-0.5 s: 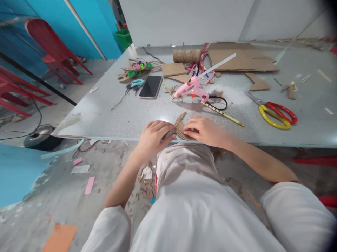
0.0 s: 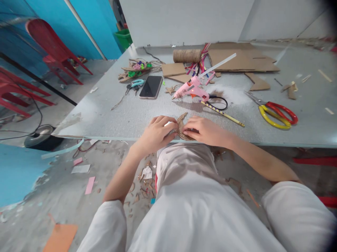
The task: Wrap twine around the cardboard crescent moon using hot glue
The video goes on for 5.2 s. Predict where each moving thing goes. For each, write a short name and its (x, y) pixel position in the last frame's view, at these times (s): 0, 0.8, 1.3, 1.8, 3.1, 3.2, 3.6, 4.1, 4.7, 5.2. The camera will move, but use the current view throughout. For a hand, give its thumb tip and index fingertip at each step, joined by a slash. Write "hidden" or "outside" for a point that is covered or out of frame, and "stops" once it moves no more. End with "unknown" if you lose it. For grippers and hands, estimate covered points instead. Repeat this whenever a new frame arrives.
pink hot glue gun: (192, 87) (192, 87) (192, 87) (192, 87) (191, 87) (192, 87) (215, 89) (208, 115) (208, 115) (202, 110)
left hand: (176, 133)/(177, 130) (178, 132)/(180, 131) (177, 133)/(178, 130) (181, 135)/(182, 133) (176, 131)/(175, 132) (173, 132)/(175, 134) (179, 140)/(183, 137) (178, 140)/(184, 136) (179, 141)/(186, 133) (180, 141)/(187, 133)
right hand: (184, 132)/(183, 135) (185, 132)/(183, 135) (190, 132)/(185, 135) (188, 133)/(185, 133) (193, 101)/(192, 90) (189, 100)/(189, 94) (208, 105)/(202, 103) (208, 127)/(197, 128) (207, 126)/(198, 128) (204, 115)/(201, 109)

